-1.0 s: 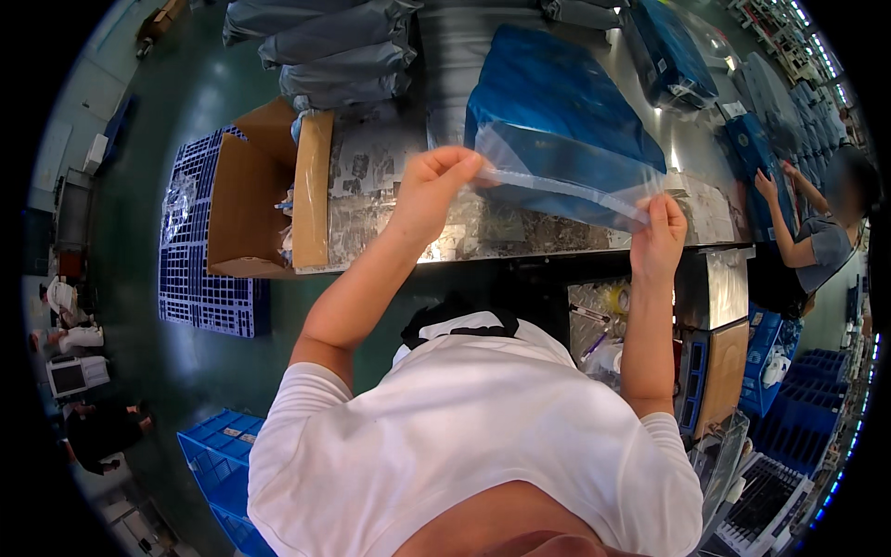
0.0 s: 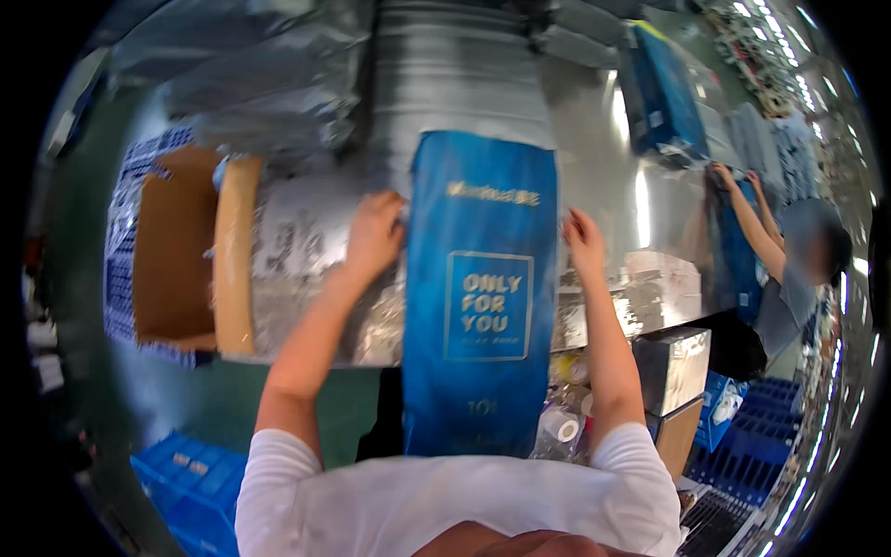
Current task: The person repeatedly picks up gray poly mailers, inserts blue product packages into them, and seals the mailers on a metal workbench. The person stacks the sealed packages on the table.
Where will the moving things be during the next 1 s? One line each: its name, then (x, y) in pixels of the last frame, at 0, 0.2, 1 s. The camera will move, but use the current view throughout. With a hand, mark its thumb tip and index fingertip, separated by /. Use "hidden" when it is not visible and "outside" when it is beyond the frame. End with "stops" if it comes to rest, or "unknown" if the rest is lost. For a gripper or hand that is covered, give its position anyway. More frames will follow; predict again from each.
gray poly mailer: (457, 104) (471, 106) (482, 106)
left hand: (397, 224)/(402, 205) (397, 189)/(399, 186) (392, 189)/(390, 190)
right hand: (568, 224)/(568, 212) (539, 188)/(541, 184) (532, 192)/(532, 189)

